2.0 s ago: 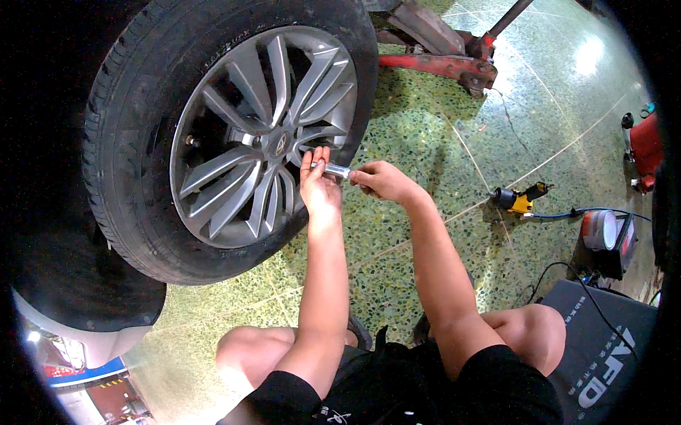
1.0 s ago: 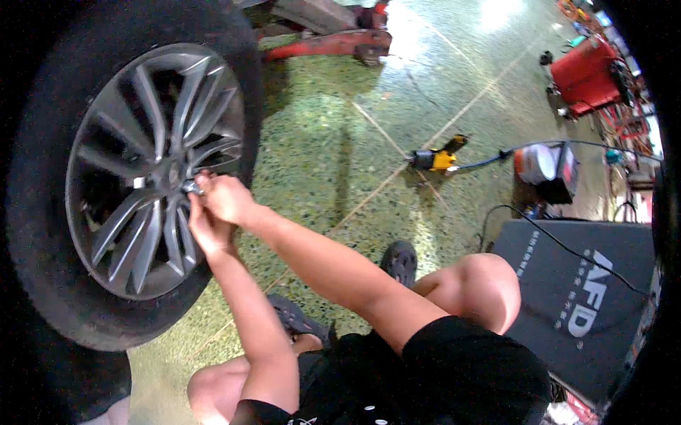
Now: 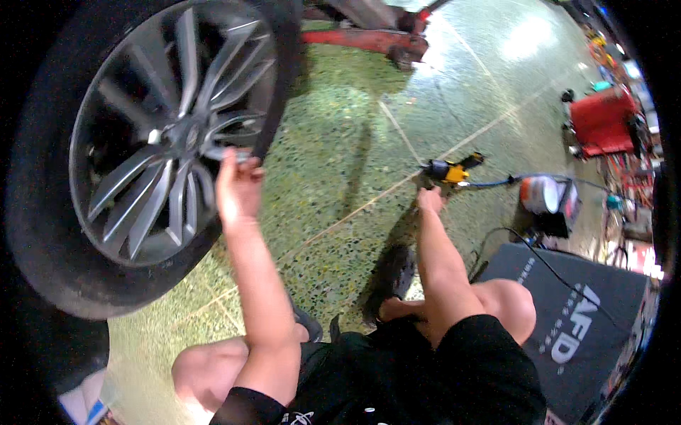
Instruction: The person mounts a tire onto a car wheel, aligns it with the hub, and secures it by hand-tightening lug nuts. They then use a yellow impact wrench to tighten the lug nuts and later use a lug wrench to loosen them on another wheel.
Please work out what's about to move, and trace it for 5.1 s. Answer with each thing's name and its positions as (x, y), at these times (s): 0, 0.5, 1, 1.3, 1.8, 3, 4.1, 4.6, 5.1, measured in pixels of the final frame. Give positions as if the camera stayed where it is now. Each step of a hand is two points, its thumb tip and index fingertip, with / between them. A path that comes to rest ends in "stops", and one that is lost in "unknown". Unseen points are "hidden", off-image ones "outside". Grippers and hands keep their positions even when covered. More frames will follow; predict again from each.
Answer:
chrome lug socket: (240, 157) (308, 158) (298, 147) (283, 145) (201, 174) (182, 176) (184, 174) (176, 179) (185, 175)
blue air hose: (513, 178) (513, 178) (513, 178) (513, 178) (513, 178) (513, 178) (513, 178) (515, 174) (571, 161)
chrome lug nut: hidden (304, 127) (297, 120) (280, 123) (180, 169) hidden hidden hidden hidden
left hand: (220, 158)/(234, 158) (312, 171)/(314, 173) (299, 159)/(307, 157) (290, 160)/(292, 153) (204, 177)/(214, 163) (178, 181)/(194, 156) (168, 182)/(187, 159) (162, 181)/(185, 165) (298, 176)/(311, 159)
right hand: (412, 186)/(425, 187) (310, 137)/(304, 124) (303, 129)/(296, 122) (285, 132)/(277, 128) (232, 171)/(236, 143) (190, 172)/(197, 185) (474, 173)/(480, 170) (452, 199)/(459, 190) (496, 151)/(495, 146)

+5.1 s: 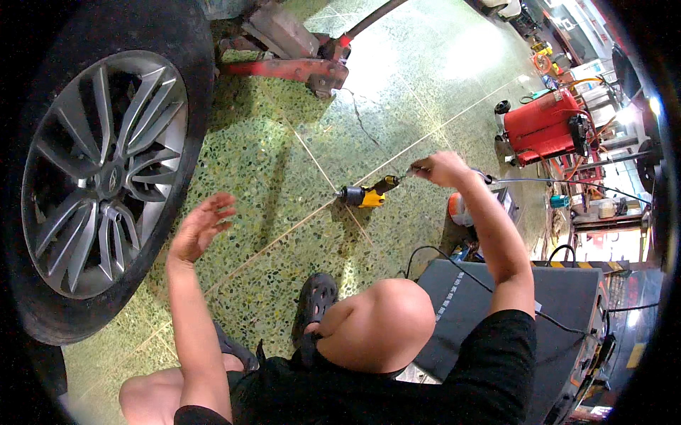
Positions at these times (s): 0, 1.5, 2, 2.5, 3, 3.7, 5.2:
yellow impact wrench: (367, 195) (362, 195) (280, 216) (196, 209) (222, 226) (212, 224) (161, 228)
blue air hose: (490, 180) (471, 172) (399, 260) (269, 284) hidden hidden (318, 311)
left hand: (208, 213)/(225, 195) (310, 244)/(314, 241) (250, 226)/(273, 222) (173, 223)/(186, 203) (197, 229)/(212, 212) (170, 217)/(185, 203) (113, 213)/(127, 196)
right hand: (419, 174)/(419, 169) (381, 196)/(391, 211) (325, 243)/(319, 216) (214, 223)/(219, 190) (245, 240)/(237, 204) (240, 224)/(219, 214) (185, 228)/(167, 211)

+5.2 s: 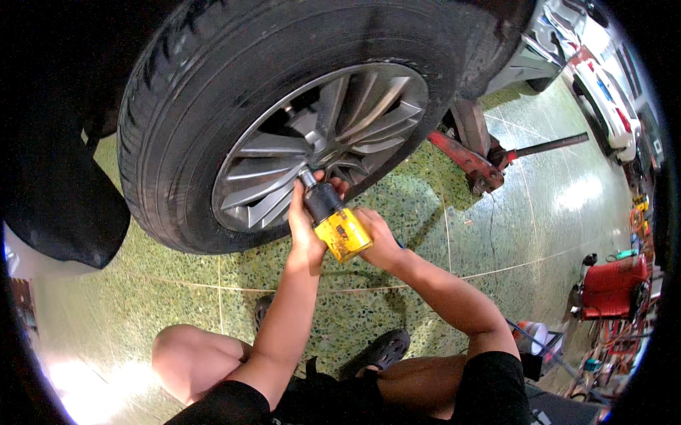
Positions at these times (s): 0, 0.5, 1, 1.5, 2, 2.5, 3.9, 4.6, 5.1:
chrome lug socket: (308, 178) (350, 167) (342, 162) (343, 175) (319, 150) (320, 154) (337, 179) (350, 148) (348, 146)
yellow impact wrench: (336, 224) (375, 216) (372, 209) (378, 233) (355, 211) (356, 213) (373, 232) (378, 198) (383, 198)
blue air hose: (521, 331) (544, 363) (534, 325) (538, 334) (543, 368) (460, 262) (542, 373) (547, 363) (523, 290)
left hand: (297, 180)/(319, 177) (345, 176)/(363, 175) (347, 156)/(356, 164) (346, 181)/(362, 185) (318, 153)/(336, 156) (316, 159)/(339, 162) (338, 182)/(353, 185) (363, 142)/(371, 150) (364, 143)/(372, 151)
right hand: (349, 237)/(344, 214) (376, 236)/(378, 219) (377, 224)/(376, 207) (379, 242)/(381, 228) (360, 229)/(359, 203) (365, 226)/(365, 198) (371, 242)/(372, 228) (378, 209)/(374, 192) (385, 205)/(393, 195)

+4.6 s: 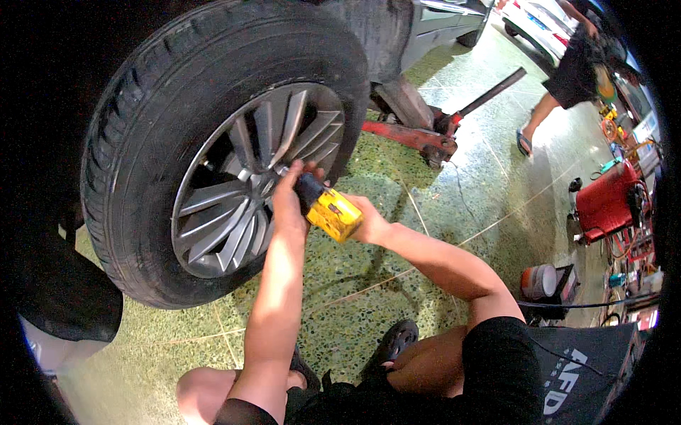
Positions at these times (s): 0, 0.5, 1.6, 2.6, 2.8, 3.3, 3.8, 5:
chrome lug socket: (283, 171) (286, 171) (266, 185) (252, 177) (257, 180) (256, 211) (255, 211) (266, 204)
yellow impact wrench: (328, 207) (332, 206) (328, 235) (310, 221) (315, 226) (297, 247) (296, 248) (307, 240)
blue air hose: (553, 305) (498, 245) (558, 308) (542, 284) (428, 235) (513, 278) (379, 233) (420, 243)
left hand: (295, 161)/(306, 166) (297, 162)/(307, 166) (271, 195)/(289, 190) (254, 178)/(272, 177) (262, 188)/(284, 187) (248, 209)/(264, 203) (245, 208)/(261, 201) (267, 203)/(279, 203)
right hand: (332, 217)/(324, 203) (337, 212)/(341, 200) (336, 246)/(330, 228) (325, 231)/(319, 208) (327, 236)/(313, 201) (312, 254)/(301, 229) (312, 254)/(306, 236) (320, 248)/(312, 227)

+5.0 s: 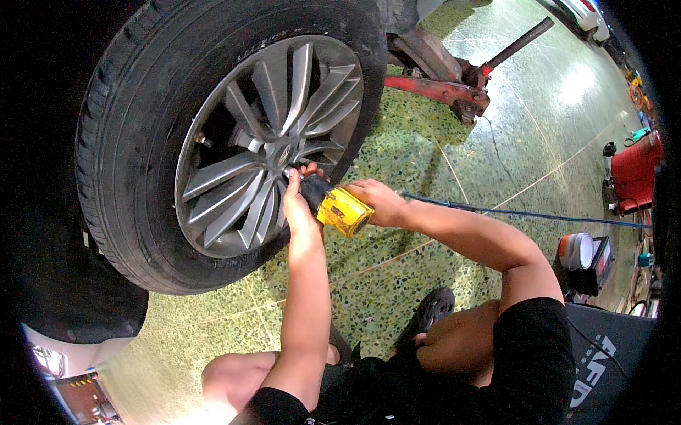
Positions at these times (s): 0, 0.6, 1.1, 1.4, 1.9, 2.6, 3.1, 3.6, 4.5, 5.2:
chrome lug socket: (291, 172) (291, 175) (296, 160) (299, 152) (305, 143) (336, 170) (358, 190) (544, 226) hidden hidden
yellow impact wrench: (337, 206) (347, 209) (348, 179) (350, 179) (365, 187) (331, 169) (386, 253) (540, 318) (591, 274) hidden
blue air hose: (460, 206) (468, 204) (551, 254) (470, 175) (486, 190) (486, 187) (560, 164) (628, 304) hidden hidden
left hand: (291, 171)/(304, 169) (297, 177)/(316, 173) (300, 143)/(316, 141) (301, 144)/(318, 145) (311, 150)/(330, 140) (295, 124)/(307, 126) (355, 195)/(363, 206) (563, 251)/(536, 284) unknown
right hand: (352, 215)/(342, 193) (366, 213)/(347, 188) (365, 187)/(355, 168) (370, 185)/(359, 166) (382, 193)/(364, 166) (361, 174)/(360, 157) (429, 234)/(425, 224) (552, 347)/(552, 339) (610, 331)/(607, 326) (566, 73)/(564, 98)

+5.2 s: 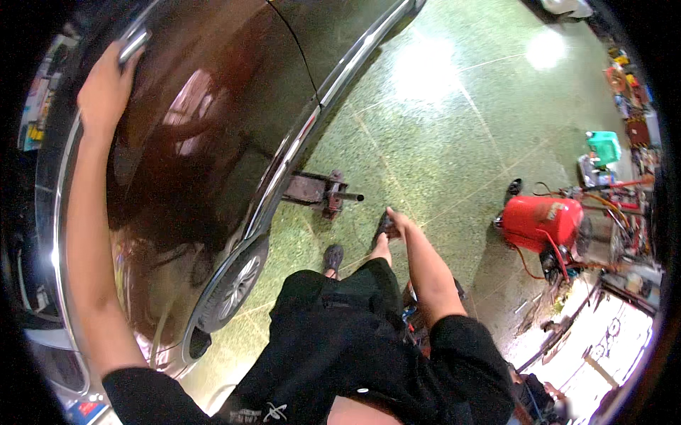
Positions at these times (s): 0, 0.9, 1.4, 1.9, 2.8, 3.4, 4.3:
chrome lug socket: (133, 46) (110, 120) (118, 132) hidden hidden hidden hidden
red floor jack: (317, 192) (325, 189) (330, 187) (356, 168) (412, 142) (444, 125) (525, 97)
left hand: (131, 50)/(118, 45) (114, 112)/(109, 107) (117, 129)/(116, 114) (120, 140)/(110, 133) (435, 136)/(439, 152) (452, 95)/(458, 102) (550, 99)/(551, 105)
right hand: (387, 209)/(387, 220) (338, 212)/(343, 210) (377, 206)/(377, 204) (408, 169)/(407, 171) (452, 143)/(449, 148) (525, 110)/(520, 107) (597, 190)/(594, 194)

